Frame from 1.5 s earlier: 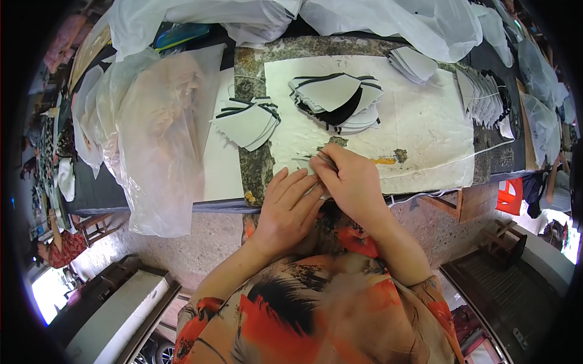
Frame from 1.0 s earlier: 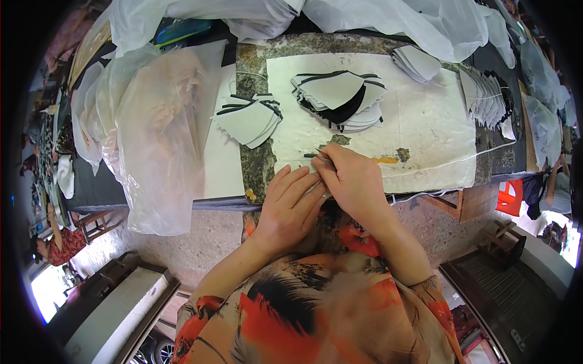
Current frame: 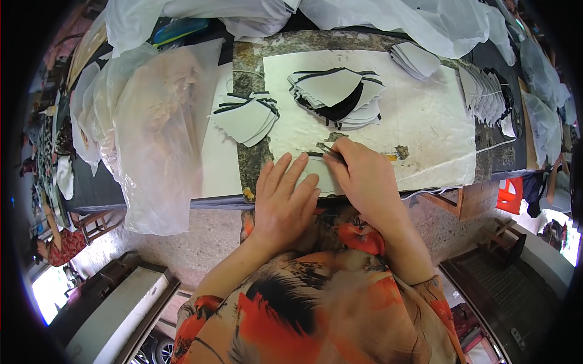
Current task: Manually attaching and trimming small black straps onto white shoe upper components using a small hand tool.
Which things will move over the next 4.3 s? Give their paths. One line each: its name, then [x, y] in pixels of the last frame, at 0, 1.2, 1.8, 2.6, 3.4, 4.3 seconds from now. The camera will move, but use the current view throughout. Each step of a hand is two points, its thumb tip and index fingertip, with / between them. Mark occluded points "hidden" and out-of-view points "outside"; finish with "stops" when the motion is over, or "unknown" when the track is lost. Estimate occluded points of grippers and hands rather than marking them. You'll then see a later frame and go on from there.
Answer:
small metal thread snips: [331, 152] [341, 155] [350, 154] [359, 150] [366, 157] [348, 169]
white shoe piece with black trim: [320, 174] [327, 174] [332, 175] [338, 175] [333, 175] [328, 183]
long thin white tape: [439, 163] [444, 162] [449, 161] [454, 160] stops
left hand: [313, 191]/[313, 176] [321, 186]/[318, 161] [320, 187]/[324, 163] [319, 192]/[337, 163] [313, 194]/[327, 173] [316, 173]/[306, 145]
right hand: [329, 157]/[339, 155] [339, 158]/[350, 156] [344, 158]/[356, 154] [355, 156]/[364, 152] [351, 167]/[359, 158] [345, 183]/[347, 166]

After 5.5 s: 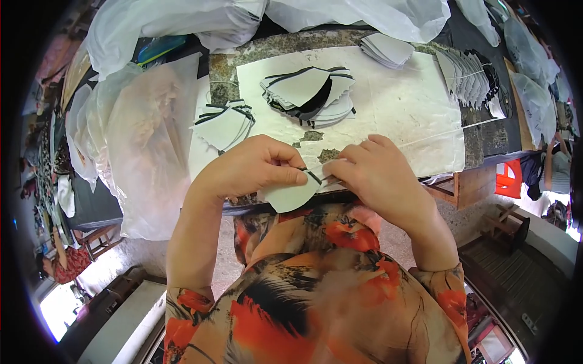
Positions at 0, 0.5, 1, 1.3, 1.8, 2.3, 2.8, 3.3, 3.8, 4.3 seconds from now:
small metal thread snips: hidden [324, 158] [326, 158] [329, 158] [338, 152] [347, 146] [312, 188] [314, 178] [322, 164] hidden
white shoe piece with black trim: [291, 191] [304, 183] [300, 179] [308, 182] [317, 181] [302, 186] [212, 130] stops
white shoe piece with black trim: [299, 86] [299, 86] [299, 86] [299, 86] [299, 86] [299, 86] [299, 86] [299, 86] [300, 84] [266, 72]
left hand: [304, 181]/[298, 181] [310, 172]/[310, 170] [308, 165]/[309, 162] [316, 167]/[317, 166] [323, 163]/[326, 163] [307, 174]/[308, 170] [281, 142]/[278, 129] [298, 121]/[293, 107] [288, 92]/[286, 90] [248, 92]/[247, 81]
right hand: [343, 185]/[333, 172] [334, 168]/[331, 157] [331, 166]/[340, 166] [325, 168]/[337, 164] [329, 163]/[339, 159] [334, 156]/[335, 153] [315, 190]/[308, 180] [311, 185]/[302, 171] [313, 167]/[300, 145] [328, 131]/[315, 105]

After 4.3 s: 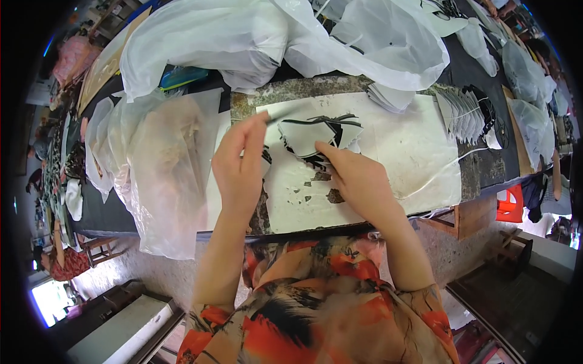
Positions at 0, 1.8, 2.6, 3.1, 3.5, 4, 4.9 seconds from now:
small metal thread snips: hidden hidden hidden [323, 225] [307, 200] [308, 190] [308, 192]
white shoe piece with black trim: [282, 116] [298, 216] [300, 205] [306, 204] [298, 210] stops
long thin white tape: [432, 178] [432, 178] [420, 187] [418, 186] [420, 189] stops
left hand: [265, 134]/[265, 123] [296, 203]/[297, 192] [299, 227]/[299, 228] [300, 236]/[300, 221] [305, 237]/[306, 219] [303, 235]/[306, 218] [299, 235]/[304, 219]
right hand: [335, 171]/[324, 147] [336, 220]/[325, 210] [315, 243]/[304, 234] [303, 229]/[307, 226] [303, 204]/[308, 200] [307, 197]/[313, 193] [306, 200]/[311, 196]

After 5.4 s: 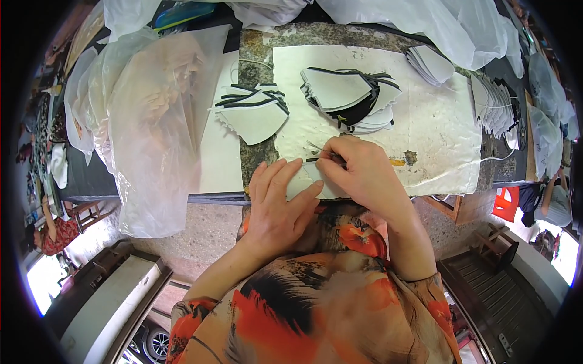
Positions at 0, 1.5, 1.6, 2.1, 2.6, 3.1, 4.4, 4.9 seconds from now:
small metal thread snips: [328, 154] [346, 155] [346, 155] [353, 159] [361, 160] [366, 159] [355, 174] [363, 161]
white shoe piece with black trim: [311, 177] [327, 179] [327, 179] [332, 179] [338, 179] [341, 179] [329, 194] [310, 194]
long thin white tape: [444, 176] [450, 170] [449, 166] [453, 170] [457, 167] [459, 167] [455, 168] [454, 153]
right hand: [324, 160]/[330, 158] [343, 159]/[350, 159] [342, 160]/[349, 159] [349, 162]/[355, 160] [359, 163]/[362, 164] [360, 163]/[367, 160] [349, 185]/[349, 172] [362, 185]/[353, 168]

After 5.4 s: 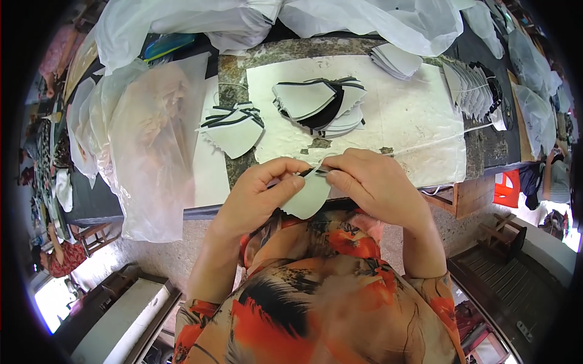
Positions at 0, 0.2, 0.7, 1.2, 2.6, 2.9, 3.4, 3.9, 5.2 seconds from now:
small metal thread snips: [328, 169] [329, 167] [329, 168] hidden [348, 169] [349, 168] [349, 170] [354, 146] hidden
white shoe piece with black trim: [307, 195] [309, 194] [316, 196] [320, 191] [249, 132] [241, 138] [253, 134] hidden hidden
long thin white tape: [435, 141] [436, 140] [436, 138] [437, 141] [448, 138] stops
left hand: [302, 181]/[309, 173] [305, 179]/[311, 170] [311, 180]/[318, 174] [315, 177]/[322, 170] [261, 155]/[252, 92] [247, 163]/[237, 95] [256, 156]/[263, 95] [310, 118]/[310, 83] [305, 102]/[303, 99]
right hand: [334, 176]/[330, 164] [332, 176]/[330, 160] [327, 180]/[326, 159] [335, 168]/[334, 155] [341, 173]/[335, 164] [341, 172]/[335, 163] [338, 174]/[334, 166] [340, 151]/[335, 129] [339, 144]/[320, 106]

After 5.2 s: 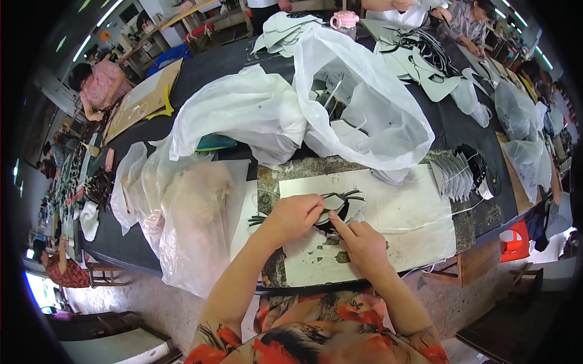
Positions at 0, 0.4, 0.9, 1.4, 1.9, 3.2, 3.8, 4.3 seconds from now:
small metal thread snips: hidden hidden hidden hidden [326, 265] [335, 259] [336, 262] [352, 266]
white shoe piece with black trim: [326, 207] [287, 173] [334, 272] [327, 269] [315, 269] [324, 274] [327, 275] [331, 275]
long thin white tape: [437, 219] [437, 219] [437, 219] [413, 241] [406, 241] [418, 242] [420, 241] [426, 237]
left hand: [321, 210]/[320, 207] [272, 173]/[277, 176] [327, 288]/[324, 267] [319, 282]/[317, 278] [314, 291]/[318, 276] [314, 288]/[317, 273] [315, 287]/[322, 266] [324, 282]/[325, 266]
right hand: [347, 240]/[332, 213] [345, 240]/[335, 216] [349, 271]/[331, 255] [337, 292]/[325, 280] [315, 270]/[321, 269] [331, 261]/[338, 262] [336, 263]/[342, 263] [346, 267]/[351, 266]

